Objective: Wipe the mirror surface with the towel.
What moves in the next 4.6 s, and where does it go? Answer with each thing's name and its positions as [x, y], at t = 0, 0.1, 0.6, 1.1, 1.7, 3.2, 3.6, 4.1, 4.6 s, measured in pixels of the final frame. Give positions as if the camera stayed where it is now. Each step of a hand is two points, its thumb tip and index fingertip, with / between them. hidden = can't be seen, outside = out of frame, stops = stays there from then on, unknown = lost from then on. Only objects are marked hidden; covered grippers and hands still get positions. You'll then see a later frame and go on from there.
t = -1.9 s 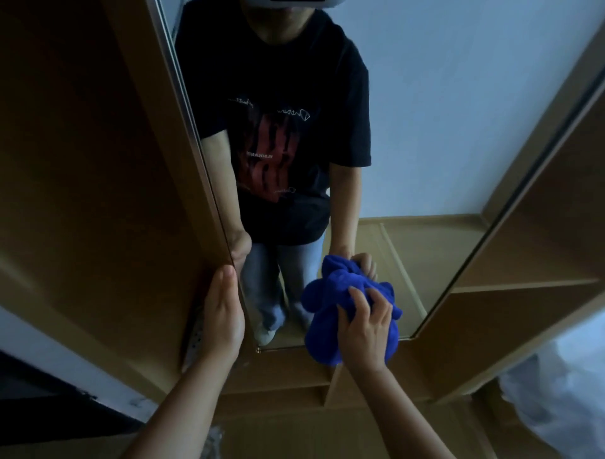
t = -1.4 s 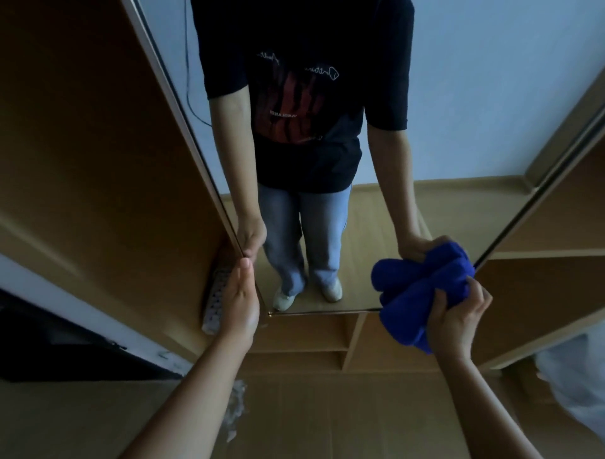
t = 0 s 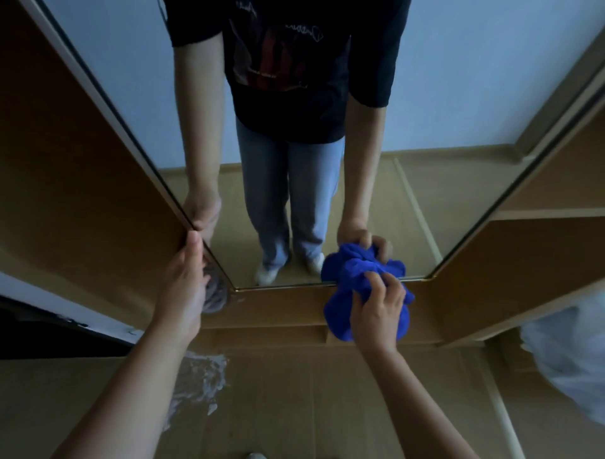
blue towel: [366, 303] [400, 304] [436, 280] outside hidden [284, 228] [287, 263] [309, 292] [390, 311]
left hand: [195, 231]/[202, 228] [194, 230]/[201, 227] [170, 194]/[189, 197] unknown
right hand: [361, 289]/[368, 270] [391, 293]/[402, 272] [441, 261]/[461, 239] outside unknown

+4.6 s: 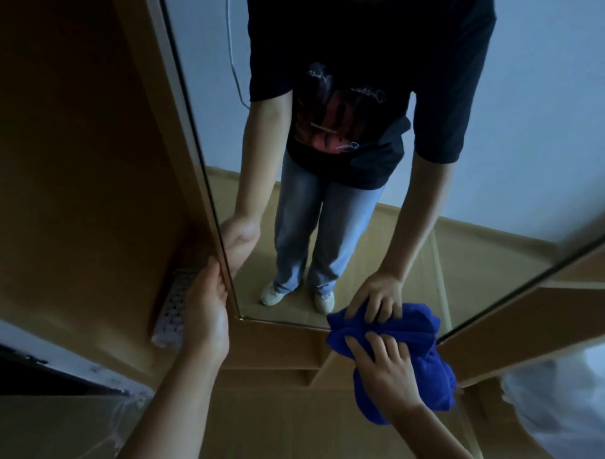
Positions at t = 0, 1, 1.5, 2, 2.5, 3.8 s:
blue towel: [399, 367] [476, 366] outside hidden hidden hidden
left hand: [215, 255]/[226, 243] [172, 210]/[187, 196] [100, 4]/outside unknown
right hand: [368, 356]/[355, 332] [470, 336]/[476, 312] outside unknown

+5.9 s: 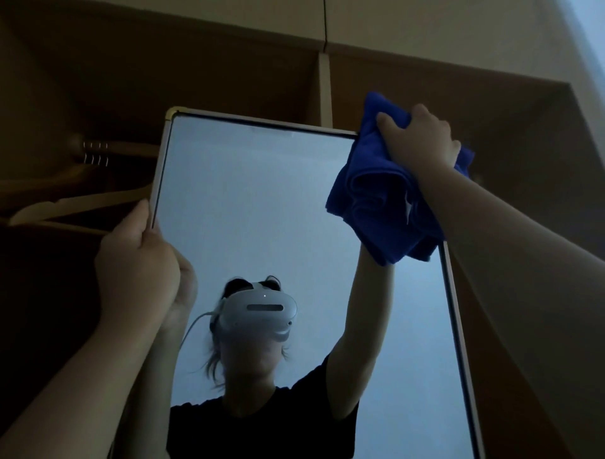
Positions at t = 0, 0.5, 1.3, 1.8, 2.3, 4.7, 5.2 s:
blue towel: [397, 185] [411, 230] [438, 378] outside outside hidden hidden
right hand: [381, 110]/[401, 123] [426, 154]/[445, 167] [445, 302]/[466, 309] outside outside unknown

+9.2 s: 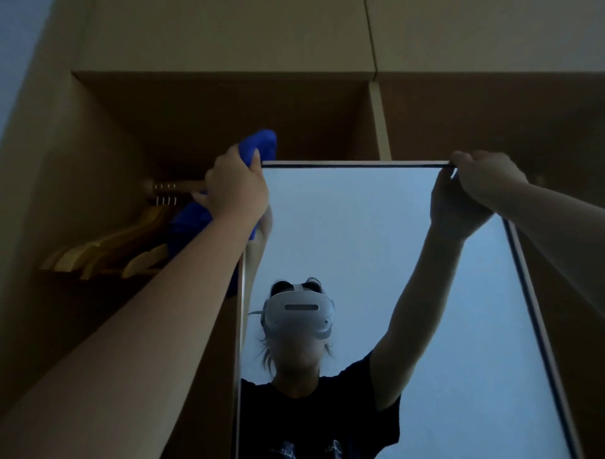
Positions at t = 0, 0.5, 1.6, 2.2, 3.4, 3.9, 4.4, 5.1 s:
blue towel: [225, 199] [212, 191] [328, 178] [413, 196] [337, 267] [291, 319] outside outside
left hand: [249, 146]/[243, 154] [266, 146]/[252, 137] [392, 191]/[381, 149] [491, 220]/[484, 184] [252, 374]/[225, 309] [276, 458]/[250, 378] outside outside/[239, 449]
right hand: [458, 151]/[460, 167] [459, 150]/[462, 164] [488, 155]/[480, 152] [530, 168]/[532, 131] [336, 239]/[330, 195] [253, 364]/[270, 282] outside/[271, 425] outside

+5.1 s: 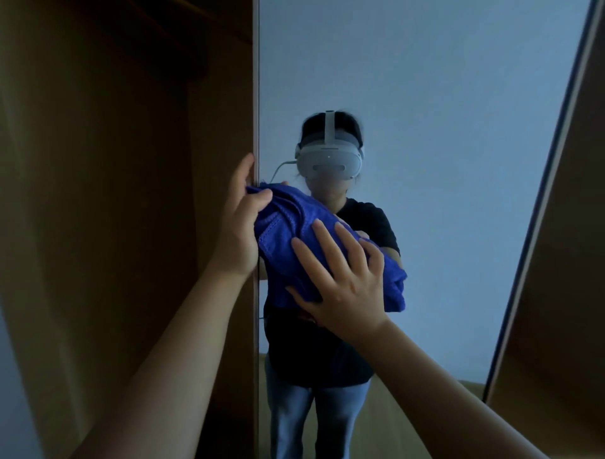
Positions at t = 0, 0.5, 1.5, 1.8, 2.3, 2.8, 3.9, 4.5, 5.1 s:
blue towel: [320, 251] [323, 282] [454, 157] [341, 296] [332, 385] [458, 219] [375, 384] outside outside
left hand: [266, 190]/[258, 149] [267, 267]/[270, 244] [277, 311]/[264, 280] [261, 312]/[272, 306] [262, 342]/[273, 332] [274, 361]/[282, 354] [258, 379]/[268, 366] [256, 384]/[269, 368] [263, 421]/[256, 403]
right hand: [290, 273]/[300, 231] [300, 309]/[298, 272] [425, 169]/[467, 105] [324, 323]/[326, 290] [325, 407]/[303, 384] [455, 236]/[486, 199] [345, 418]/[384, 385] outside outside

